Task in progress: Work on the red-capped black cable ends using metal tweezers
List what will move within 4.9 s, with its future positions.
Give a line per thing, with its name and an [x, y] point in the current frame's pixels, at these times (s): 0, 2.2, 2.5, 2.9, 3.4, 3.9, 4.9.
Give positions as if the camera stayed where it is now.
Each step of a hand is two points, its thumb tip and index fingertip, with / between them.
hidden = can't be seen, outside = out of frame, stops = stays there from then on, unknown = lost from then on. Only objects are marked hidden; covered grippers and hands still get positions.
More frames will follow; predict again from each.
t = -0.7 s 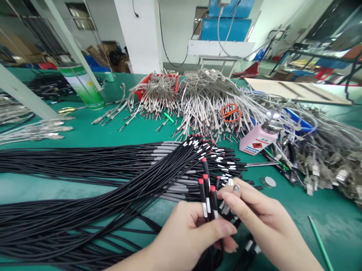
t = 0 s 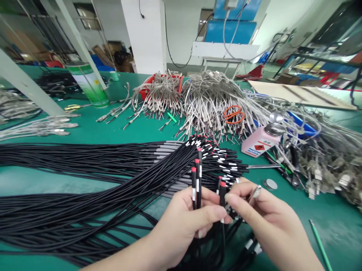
metal clipper-style tweezers: [252, 198] hidden [255, 220] [248, 222] [246, 218] [251, 200] [252, 196]
small bunch of red-capped black cables: [198, 197] [198, 199] [198, 199] [197, 201] [196, 203] [200, 194] [206, 193]
left hand: [231, 210]/[220, 204] [228, 211]/[227, 217] [230, 211]/[225, 206] [233, 226]/[218, 207] [232, 222]/[220, 212] [219, 196]/[216, 197] [221, 193]/[223, 203]

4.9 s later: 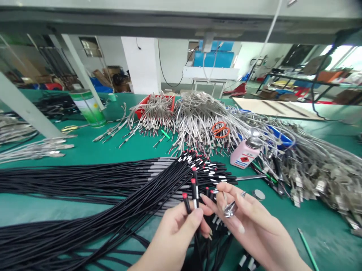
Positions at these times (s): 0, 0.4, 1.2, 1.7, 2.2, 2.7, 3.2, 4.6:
metal clipper-style tweezers: [231, 208] [232, 208] [223, 209] [225, 208] [223, 208] [224, 207] [226, 207] [227, 212]
small bunch of red-capped black cables: [195, 209] [197, 205] [204, 217] [200, 212] [198, 210] [198, 208] [198, 208] [177, 208]
left hand: [206, 207]/[210, 217] [206, 208]/[207, 214] [212, 225]/[210, 230] [207, 218]/[208, 225] [208, 214]/[206, 224] [209, 212]/[209, 221] [209, 211]/[208, 223] [200, 202]/[198, 210]
right hand: [235, 194]/[218, 186] [237, 193]/[218, 186] [223, 195]/[210, 188] [226, 194]/[212, 189] [225, 194]/[212, 193] [225, 192]/[212, 197] [223, 190]/[219, 203] [206, 213]/[213, 228]

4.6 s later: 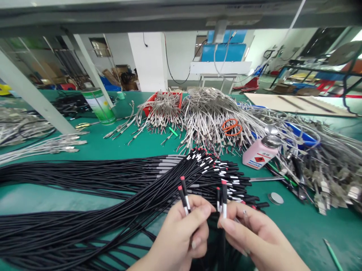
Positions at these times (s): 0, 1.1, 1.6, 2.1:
metal clipper-style tweezers: [244, 216] [242, 222] [238, 225] [237, 227]
small bunch of red-capped black cables: [188, 207] [189, 212] stops
left hand: [213, 203]/[210, 211] [220, 211]/[226, 224] [221, 214]/[227, 217] [220, 215]/[225, 225]
right hand: [221, 215]/[227, 231] [237, 223]/[233, 192] [240, 229]/[239, 203] [235, 230]/[239, 213]

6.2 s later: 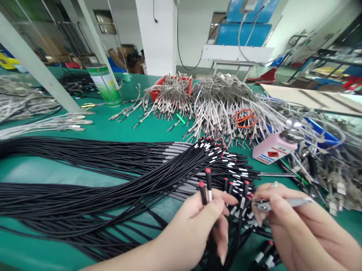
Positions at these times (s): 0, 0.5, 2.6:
metal clipper-style tweezers: [274, 204] [259, 199] [266, 227]
small bunch of red-capped black cables: [208, 199] [208, 211] [201, 216]
left hand: [226, 195]/[234, 204] [245, 208]/[239, 219] [253, 231]/[236, 220]
right hand: [267, 202]/[261, 191] [245, 198]/[242, 215] [267, 234]/[274, 213]

